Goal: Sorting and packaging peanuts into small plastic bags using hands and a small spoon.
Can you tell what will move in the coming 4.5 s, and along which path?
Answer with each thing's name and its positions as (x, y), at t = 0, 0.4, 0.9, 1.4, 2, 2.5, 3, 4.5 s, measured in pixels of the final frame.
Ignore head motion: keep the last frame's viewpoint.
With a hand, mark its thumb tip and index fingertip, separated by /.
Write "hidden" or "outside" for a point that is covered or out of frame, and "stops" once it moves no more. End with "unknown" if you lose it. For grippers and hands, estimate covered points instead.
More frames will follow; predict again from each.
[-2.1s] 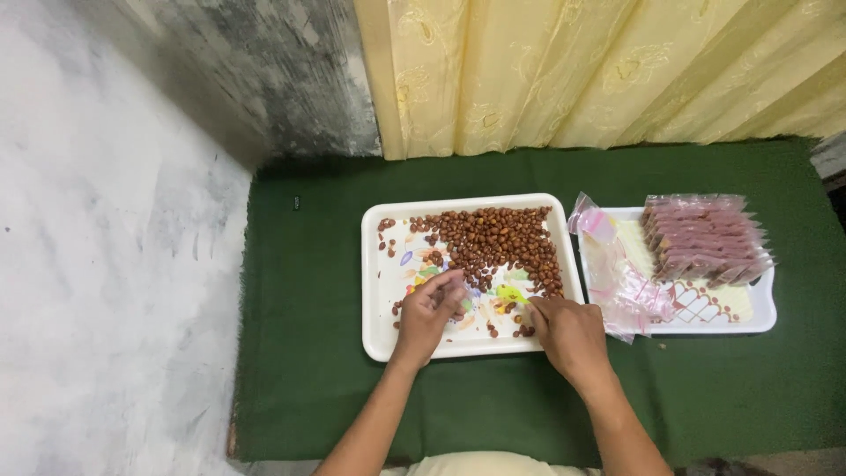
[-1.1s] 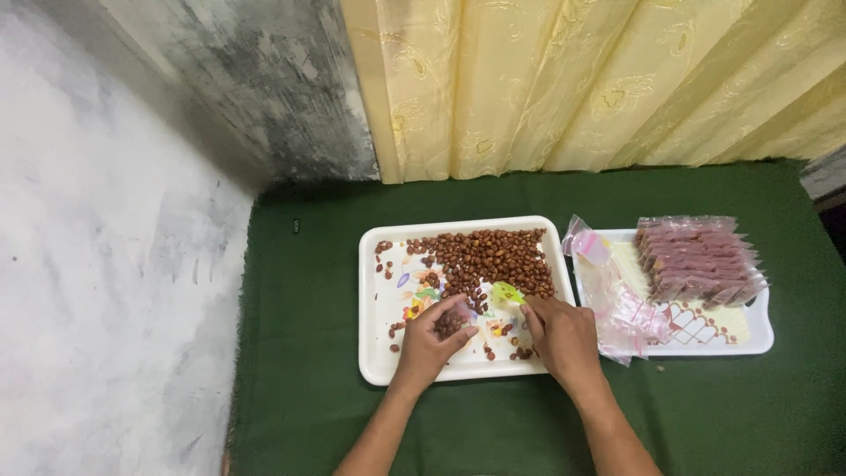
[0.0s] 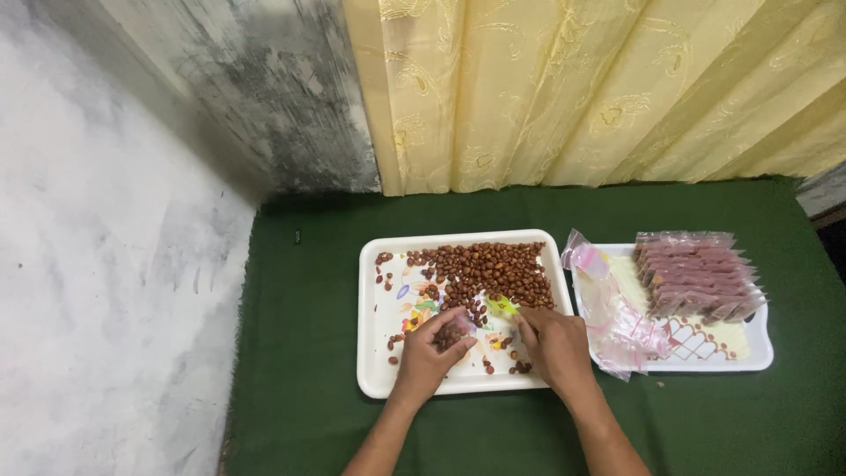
small yellow-green plastic spoon: (504, 307) (510, 307) (480, 326) (484, 323) (484, 323) (497, 317) hidden hidden
small clear plastic bag: (452, 333) (451, 332) (452, 339) (452, 336) (449, 333) (447, 323) (490, 320) (534, 335)
left hand: (472, 345)/(465, 312) (470, 344)/(462, 311) (474, 350)/(466, 311) (470, 349)/(465, 311) (471, 346)/(466, 310) (469, 335)/(460, 299) (505, 336)/(500, 295) (540, 353)/(539, 318)
right hand: (521, 323)/(522, 313) (525, 324)/(528, 316) (509, 347)/(501, 330) (510, 343)/(505, 327) (514, 338)/(509, 326) (516, 337)/(518, 323) (511, 332)/(506, 315) (554, 352)/(549, 339)

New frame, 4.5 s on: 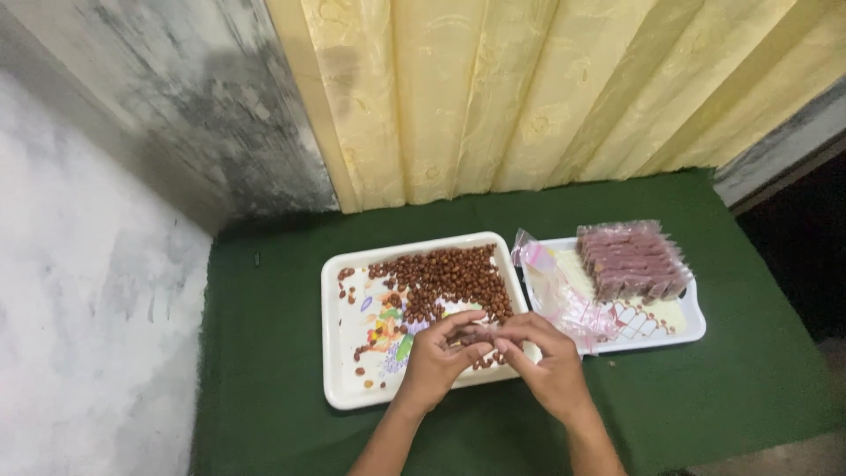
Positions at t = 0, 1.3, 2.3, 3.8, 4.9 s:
small clear plastic bag: (480, 335) (624, 337) (629, 300) (621, 301) hidden
left hand: (485, 351)/(484, 318) (560, 382)/(558, 345) (524, 383)/(531, 359) stops
right hand: (498, 348)/(493, 336) (643, 346)/(631, 334) (647, 303)/(641, 298) (628, 325)/(631, 316) (604, 329)/(612, 326)

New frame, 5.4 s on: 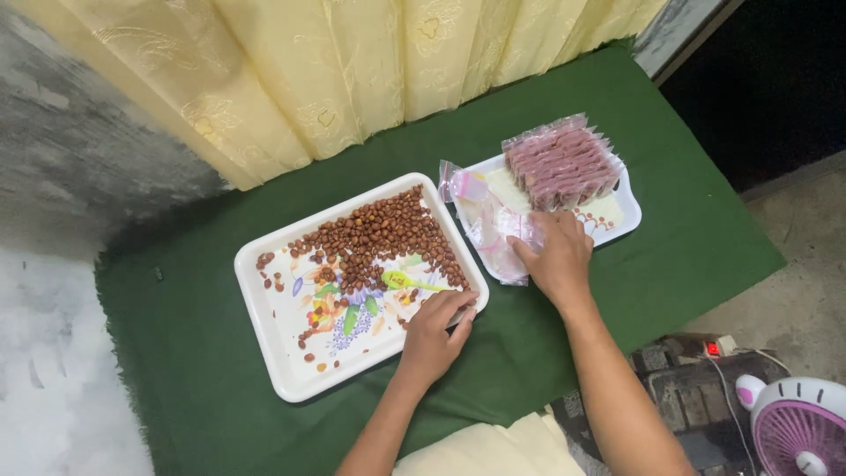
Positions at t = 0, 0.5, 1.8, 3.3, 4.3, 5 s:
small clear plastic bag: (524, 238) (522, 241) (345, 297) (346, 297) (348, 291) (362, 285)
left hand: (470, 313)/(479, 295) (469, 317)/(479, 300) (346, 303)/(341, 281) (359, 309)/(343, 279) (351, 305)/(336, 272) (380, 293)/(361, 259)
right hand: (513, 241)/(530, 223) (516, 239)/(521, 236) (363, 298)/(364, 300) (366, 290)/(365, 289) (372, 278)/(370, 285) (377, 278)/(375, 284)

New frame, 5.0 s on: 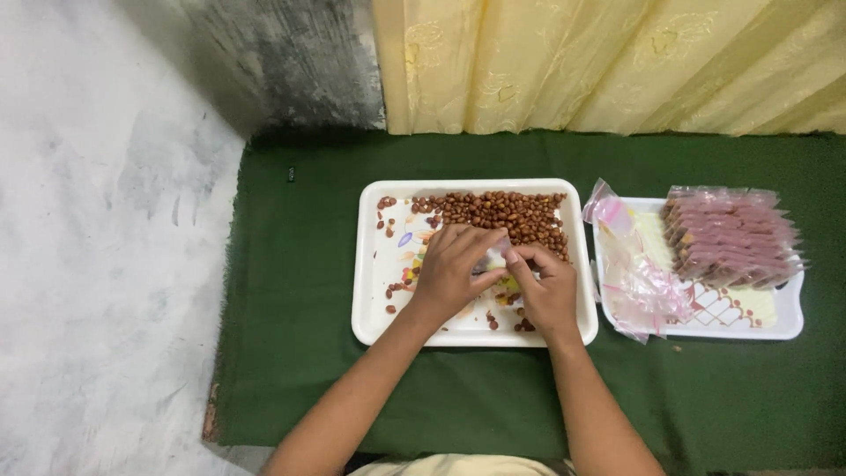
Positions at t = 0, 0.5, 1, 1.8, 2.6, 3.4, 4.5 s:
left hand: (504, 271)/(506, 230) (502, 262)/(504, 229) (502, 269)/(509, 235) (502, 275)/(509, 234) (500, 264)/(503, 243) (484, 243)/(484, 211) (502, 263)/(498, 227)
right hand: (511, 255)/(504, 260) (509, 256)/(508, 248) (501, 261)/(501, 252) (509, 256)/(506, 260) (514, 254)/(500, 259) (521, 250)/(510, 245) (528, 264)/(530, 248)

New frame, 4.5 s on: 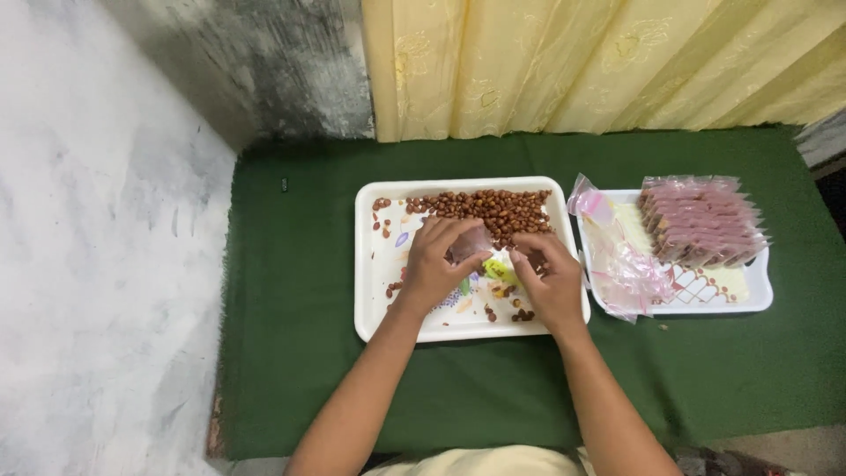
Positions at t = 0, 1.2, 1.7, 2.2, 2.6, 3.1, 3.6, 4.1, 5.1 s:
small yellow-green plastic spoon: (500, 270) (507, 265) (491, 274) (512, 255) (514, 249) (515, 253) (497, 249) (519, 246) (492, 283)
right hand: (513, 255)/(514, 239) (517, 278)/(525, 274) (505, 281)/(501, 280) (523, 269)/(524, 261) (526, 260)/(526, 253) (536, 263)/(527, 256) (509, 257)/(510, 256) (532, 260)/(528, 254) (512, 290)/(510, 287)

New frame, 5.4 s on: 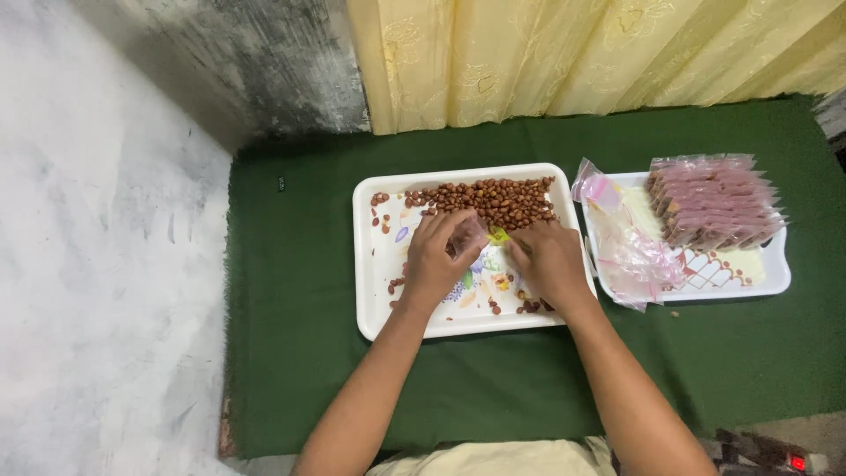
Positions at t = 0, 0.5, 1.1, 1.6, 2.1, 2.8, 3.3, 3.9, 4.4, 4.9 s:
small yellow-green plastic spoon: (498, 237) (523, 237) (517, 234) (491, 277) (494, 240) (497, 234) (507, 264) (491, 239) (502, 232) (494, 229)
small clear plastic bag: (467, 235) (469, 239) (476, 243) (454, 226) (460, 234) (465, 242) (431, 216) (443, 228) (448, 233) (463, 243)
left hand: (487, 242)/(473, 212) (488, 247)/(477, 217) (494, 254)/(485, 222) (476, 233)/(461, 205) (484, 240)/(467, 210) (488, 250)/(479, 217) (451, 220)/(440, 201) (468, 232)/(454, 207) (471, 233)/(455, 209) (485, 251)/(475, 219)
right hand: (510, 244)/(511, 241) (541, 252)/(537, 245) (534, 248)/(529, 239) (508, 283)/(507, 278) (506, 250)/(505, 243) (519, 248)/(508, 235) (534, 277)/(520, 266) (513, 246)/(506, 238) (525, 242)/(516, 234) (514, 242)/(507, 232)

